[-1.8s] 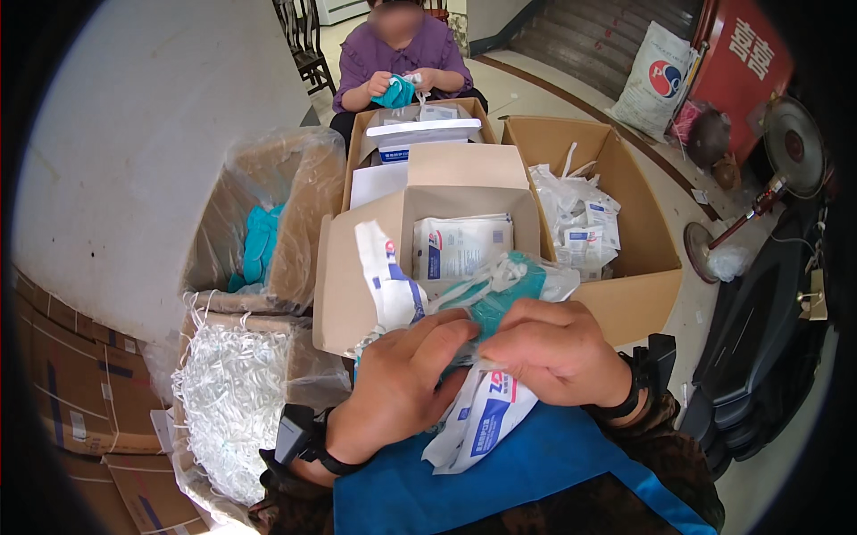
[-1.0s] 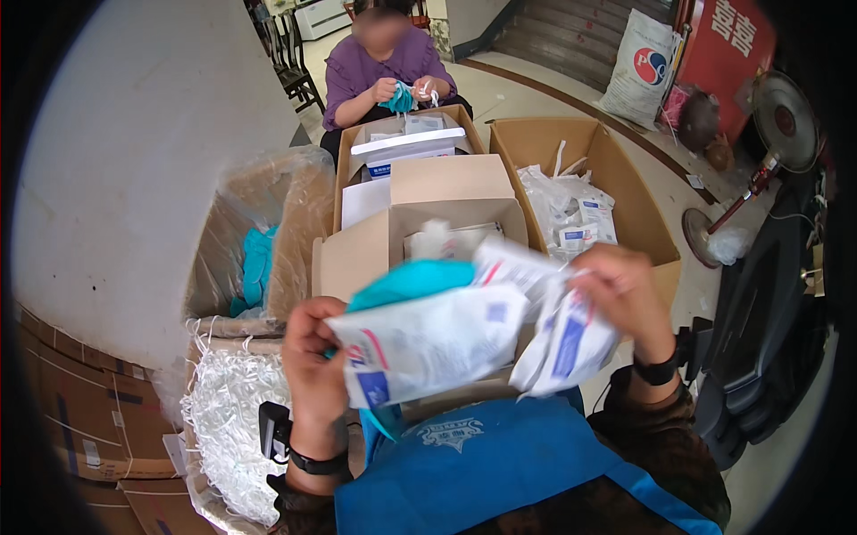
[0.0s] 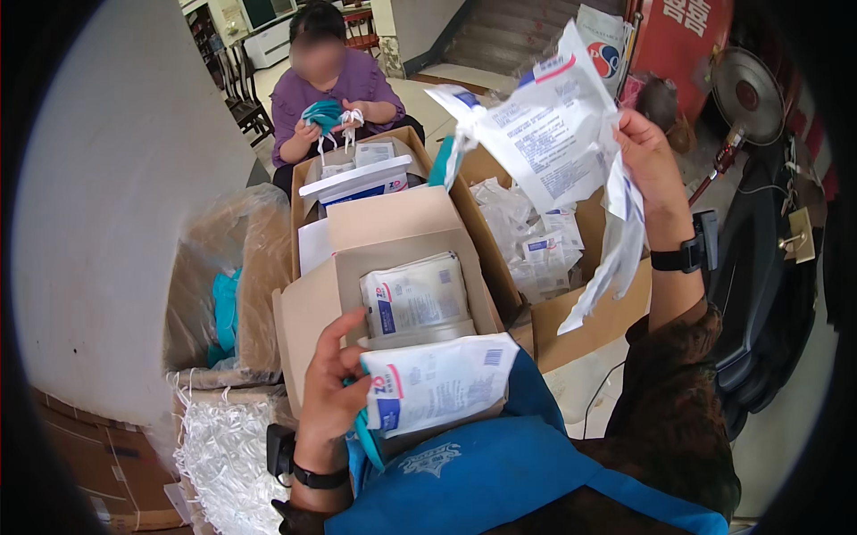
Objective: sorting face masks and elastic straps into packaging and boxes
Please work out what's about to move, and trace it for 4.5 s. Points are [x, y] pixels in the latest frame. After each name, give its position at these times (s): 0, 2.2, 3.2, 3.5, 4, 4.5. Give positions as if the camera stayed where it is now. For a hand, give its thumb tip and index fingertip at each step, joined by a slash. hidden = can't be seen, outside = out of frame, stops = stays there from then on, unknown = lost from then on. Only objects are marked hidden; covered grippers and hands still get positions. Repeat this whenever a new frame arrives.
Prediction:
stack of teal face masks: [367, 439] [391, 424] [386, 420] [373, 413] [370, 414] [310, 458]
bunch of torn white mask wrappers: [562, 147] [541, 216] hidden hidden hidden hidden
white printed mask packet: [437, 381] [429, 343] [518, 257] [542, 231] stops
teal face mask: hidden hidden [404, 349] [384, 341] [380, 338] [386, 328]
teal face mask: hidden hidden [415, 324] [440, 307] [379, 421] hidden
left hand: [382, 379]/[354, 309] [399, 349]/[397, 326] [377, 346]/[368, 335] [355, 327]/[333, 302] [302, 334]/[347, 368] [230, 384]/[261, 421]
right hand: [607, 131]/[601, 130] [516, 259]/[504, 233] [519, 261]/[508, 230] [475, 297]/[468, 289] [404, 425]/[402, 411] [413, 349]/[401, 338]

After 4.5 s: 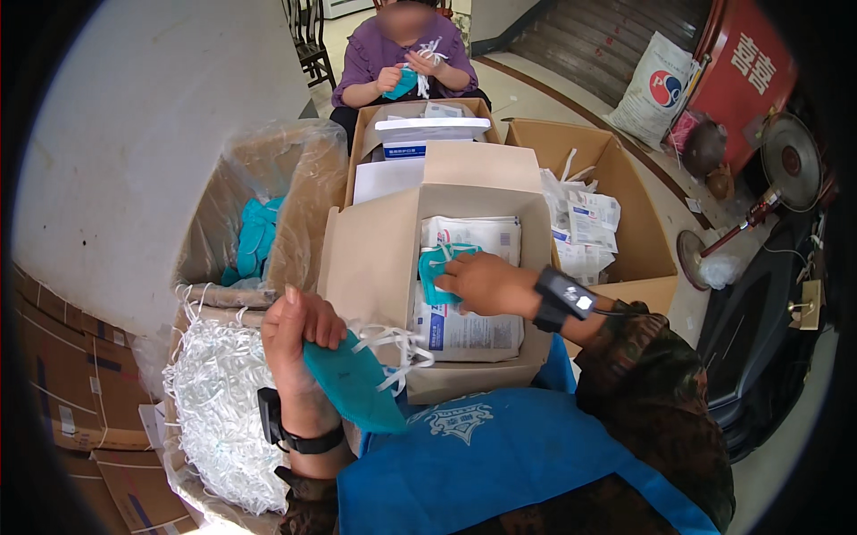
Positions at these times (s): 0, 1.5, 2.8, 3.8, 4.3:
stack of teal face masks: [355, 383] [415, 352] [436, 377] [395, 348] [447, 389]
white printed mask packet: [469, 332] [469, 332] [494, 340] [517, 332] [510, 356]
left hand: [284, 284]/[307, 333] [351, 260]/[392, 282] [453, 315]/[453, 304] [393, 263]/[391, 255] [462, 305]/[452, 319]
right hand: [461, 299]/[452, 286] [453, 374]/[431, 336] [470, 316]/[473, 307] [544, 337]/[552, 322] [485, 320]/[491, 314]

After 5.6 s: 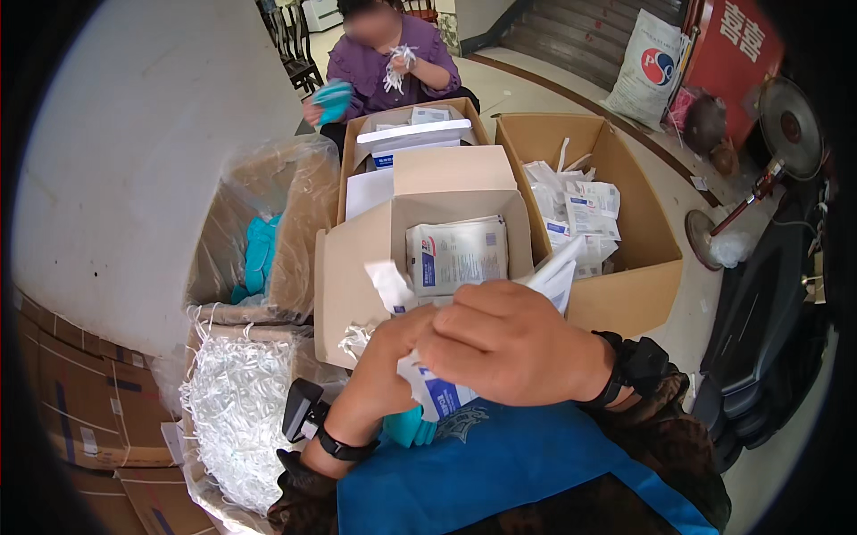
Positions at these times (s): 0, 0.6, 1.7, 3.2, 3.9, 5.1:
stack of teal face masks: [408, 427] [398, 369] [363, 354] [396, 250] [393, 234] [313, 217]
white printed mask packet: [442, 381] [607, 203] [593, 203] stops
teal face mask: hidden [425, 271] [381, 258] hidden hidden hidden
teal face mask: hidden [445, 230] [477, 320] hidden hidden hidden
left hand: [434, 381]/[453, 332] [391, 282]/[387, 274] [337, 267]/[342, 260] [307, 219]/[337, 193] [356, 281]/[380, 201] [259, 259]/[317, 201]
right hand: [455, 359]/[447, 344] [654, 208]/[655, 208] [513, 308]/[513, 301] [444, 262]/[431, 178] [439, 245]/[403, 153] [436, 312]/[431, 314]

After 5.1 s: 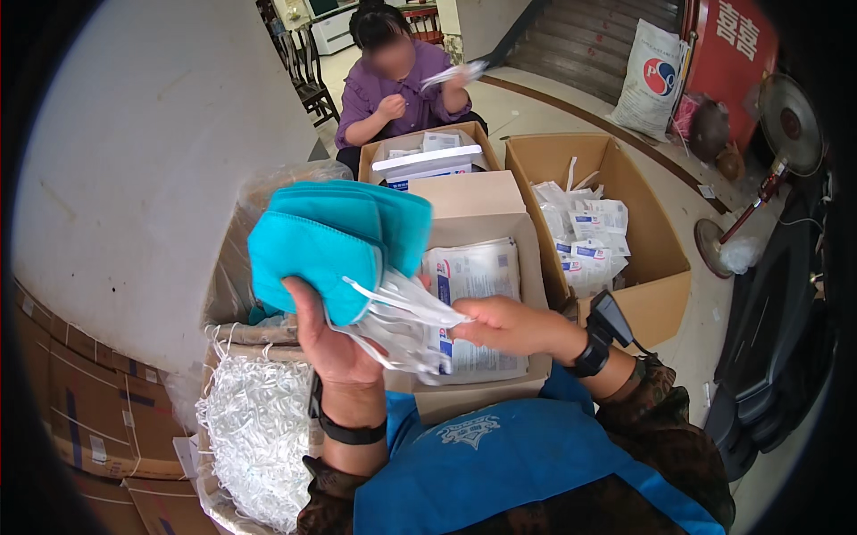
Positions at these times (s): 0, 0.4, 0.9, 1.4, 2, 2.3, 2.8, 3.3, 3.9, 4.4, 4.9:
stack of teal face masks: [337, 245] [322, 341] [462, 414] [471, 424] [477, 428] [482, 433] [481, 430] [479, 428] [474, 427] [454, 420] [395, 412]
left hand: [289, 284]/[343, 231] [315, 320]/[362, 305] [418, 417]/[436, 385] [423, 422]/[448, 393] [423, 425]/[451, 396] [428, 425]/[455, 403] [431, 421]/[455, 398] [436, 411]/[445, 402] [428, 412]/[440, 401] [411, 424]/[430, 383] [368, 422]/[362, 396]
right hand: [453, 333]/[449, 335] [470, 336]/[468, 327] [466, 372]/[457, 353] [492, 371]/[477, 350] [482, 385]/[474, 371] [483, 383]/[479, 369] [493, 368]/[480, 363] [491, 372]/[474, 371] [497, 367]/[474, 347] [518, 395]/[522, 379] [612, 421]/[620, 405]

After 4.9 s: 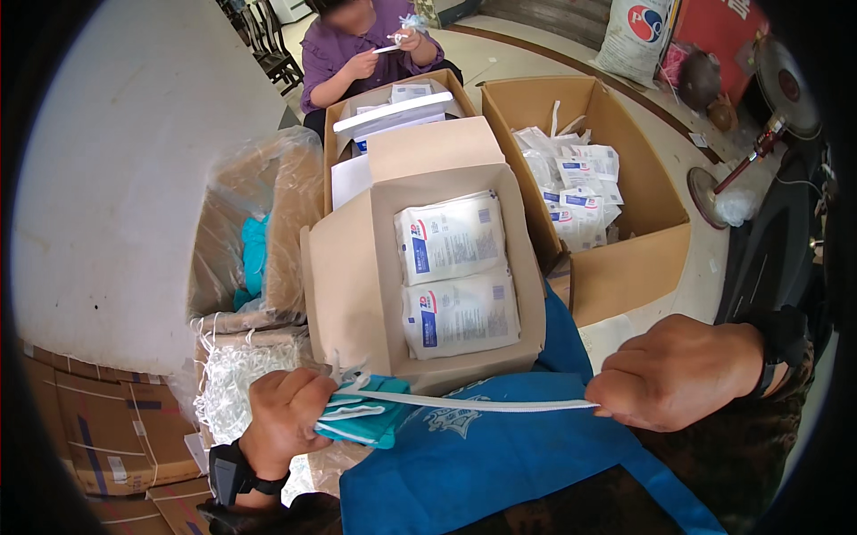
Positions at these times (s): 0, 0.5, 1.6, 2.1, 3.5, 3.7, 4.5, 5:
stack of teal face masks: [364, 411] [322, 369] [293, 372] [423, 427] [379, 420] [371, 418] [430, 440] [292, 358]
left hand: [346, 414]/[333, 389] [301, 388]/[288, 358] [274, 390]/[270, 360] [403, 424]/[415, 429] [358, 432]/[362, 425] [339, 424]/[334, 416] [390, 431]/[410, 438] [289, 372]/[270, 352]
right hand: [612, 413]/[621, 395] [634, 408]/[632, 394] [706, 244]/[701, 258] [483, 318]/[481, 331] [637, 368]/[636, 360] [682, 250]/[679, 257] [455, 411]/[464, 391] [657, 324]/[657, 324]

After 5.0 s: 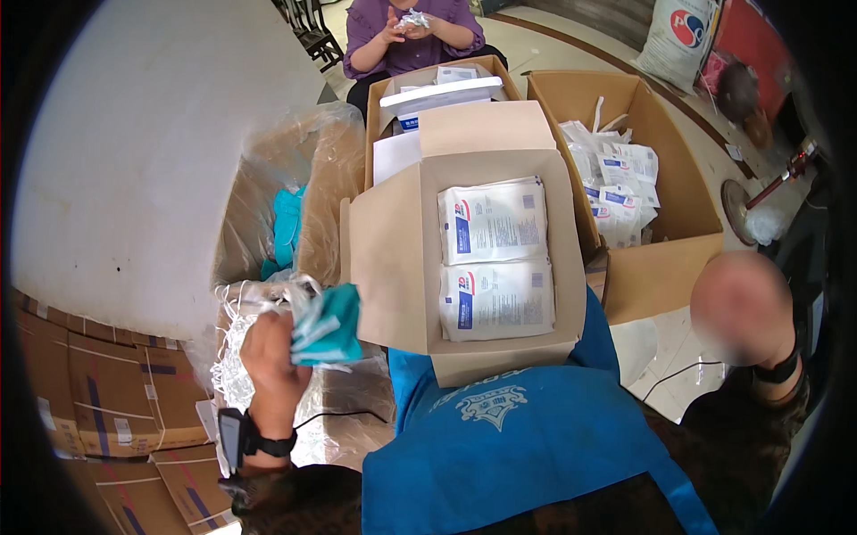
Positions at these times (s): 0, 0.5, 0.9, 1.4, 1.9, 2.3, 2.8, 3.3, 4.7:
stack of teal face masks: [325, 328] [449, 394] [462, 399] [465, 391] [472, 399] [472, 391] [404, 391] [224, 322] [248, 275]
left hand: [319, 342]/[303, 319] [410, 390]/[424, 397] [422, 392]/[445, 396] [421, 379]/[441, 360] [428, 384]/[453, 365] [424, 380]/[445, 359] [377, 391]/[367, 365] [235, 310]/[222, 287] [254, 269]/[282, 239]
right hand: [704, 324]/[703, 325] [509, 360]/[491, 343] [486, 382]/[481, 363] [509, 371]/[496, 360] [508, 375]/[503, 363] [520, 365]/[519, 349] [639, 399]/[637, 389] [691, 259]/[670, 273] [480, 344]/[441, 364]

